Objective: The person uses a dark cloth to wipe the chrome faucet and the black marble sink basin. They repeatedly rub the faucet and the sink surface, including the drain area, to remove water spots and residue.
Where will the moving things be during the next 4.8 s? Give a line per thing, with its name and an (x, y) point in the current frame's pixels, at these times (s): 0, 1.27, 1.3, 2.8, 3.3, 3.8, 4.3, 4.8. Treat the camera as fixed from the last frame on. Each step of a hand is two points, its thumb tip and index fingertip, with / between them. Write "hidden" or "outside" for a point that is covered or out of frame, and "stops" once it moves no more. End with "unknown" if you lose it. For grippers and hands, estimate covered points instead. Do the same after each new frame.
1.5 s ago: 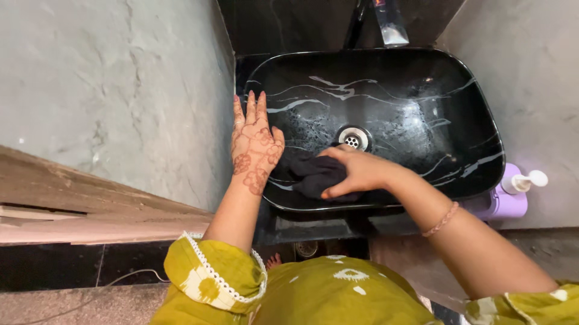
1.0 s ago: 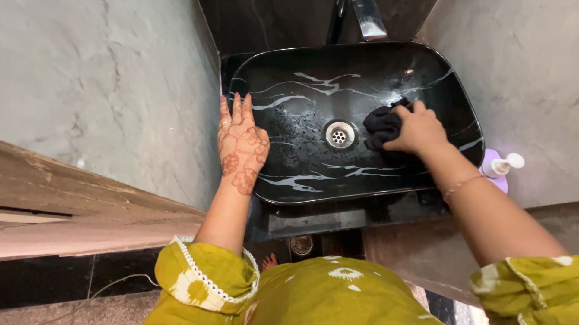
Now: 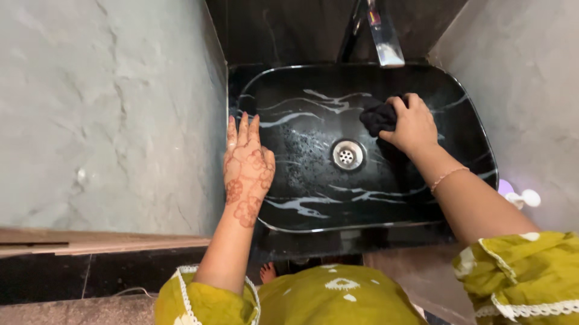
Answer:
dark cloth: (382, 118) (372, 146) (372, 143) (362, 141) (360, 127) (337, 160) (348, 125) (359, 157)
left hand: (265, 150)/(257, 119) (264, 164)/(260, 124) (264, 164)/(260, 124) (264, 166)/(257, 127) (262, 164)/(253, 127) (252, 164)/(248, 131) stops
right hand: (382, 136)/(389, 103) (377, 162)/(373, 131) (377, 159)/(373, 128) (367, 156)/(362, 126) (363, 143)/(361, 112) (341, 173)/(330, 148) (345, 144)/(335, 123) (359, 173)/(341, 167)

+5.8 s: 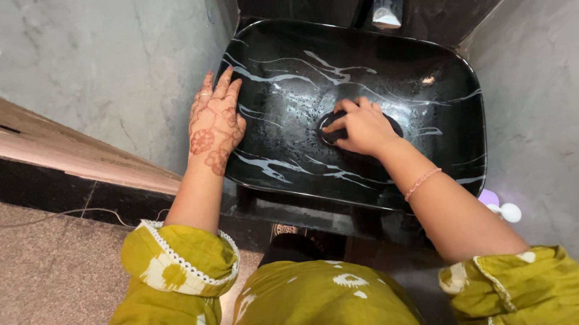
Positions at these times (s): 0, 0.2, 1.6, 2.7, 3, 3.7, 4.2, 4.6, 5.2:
dark cloth: (360, 128) (363, 128) (381, 131) (385, 130) (385, 132) (385, 129) (387, 131) (384, 130) (381, 128)
right hand: (338, 145)/(327, 132) (329, 144)/(330, 134) (339, 143)/(336, 132) (336, 137)/(338, 126) (338, 130)/(339, 119) (336, 130)/(338, 125) (341, 129)/(340, 121) (335, 130)/(335, 127) (339, 139)/(342, 131)

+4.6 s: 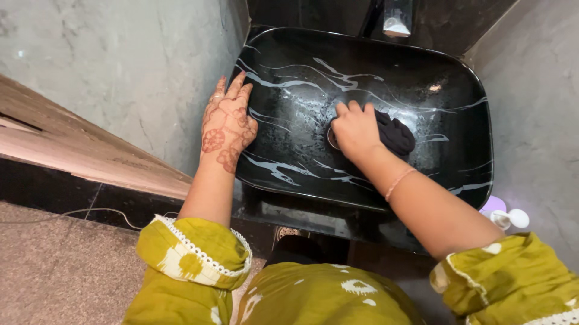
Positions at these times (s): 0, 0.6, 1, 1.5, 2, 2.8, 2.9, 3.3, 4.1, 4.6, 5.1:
dark cloth: (389, 135) (386, 133) (390, 173) (387, 149) (383, 125) (387, 146) (389, 149) (379, 153) (339, 118) (373, 119) (384, 132)
left hand: (246, 119)/(250, 86) (253, 123)/(251, 87) (253, 122)/(251, 86) (247, 120)/(250, 84) (245, 119)/(248, 84) (244, 120)/(248, 88) (244, 117)/(247, 87) (242, 116)/(247, 83) (229, 110)/(247, 86) (232, 107)/(249, 87) (232, 102)/(250, 86)
right hand: (341, 133)/(341, 131) (344, 142)/(347, 135) (371, 190)/(363, 179) (373, 151)/(366, 133) (353, 131)/(346, 121) (359, 149)/(356, 138) (361, 154)/(355, 145) (343, 167)/(334, 160) (298, 113)/(294, 105) (361, 103)/(358, 93) (369, 134)/(378, 108)

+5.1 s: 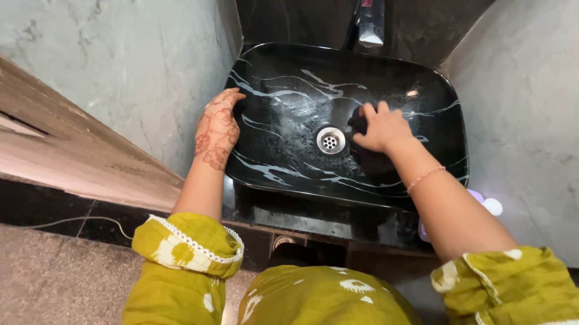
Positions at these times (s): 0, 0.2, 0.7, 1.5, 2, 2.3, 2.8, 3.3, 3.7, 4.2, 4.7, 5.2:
dark cloth: (369, 134) (368, 161) (365, 169) (433, 88) (429, 141) (417, 176) (400, 166) (405, 109) (407, 101) (398, 134) (390, 172) (311, 174)
right hand: (355, 136)/(362, 112) (354, 163)/(357, 140) (359, 190)/(356, 155) (411, 99)/(401, 85) (415, 141)/(407, 131) (401, 189)/(399, 160) (402, 170)/(395, 147) (406, 117)/(400, 100) (400, 113)/(397, 90) (399, 151)/(397, 125) (392, 184)/(379, 155) (316, 188)/(295, 164)

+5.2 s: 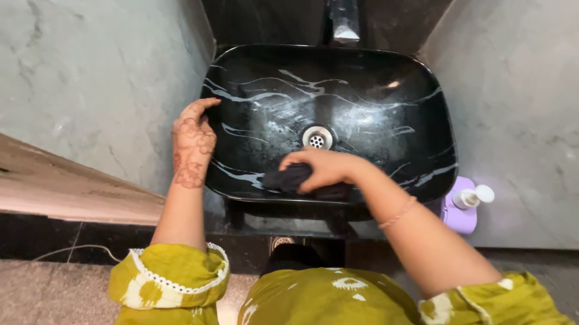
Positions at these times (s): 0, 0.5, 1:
dark cloth: (299, 181) (281, 180) (382, 184)
right hand: (304, 194)/(281, 172) (291, 193)/(275, 169) (387, 196)/(368, 171)

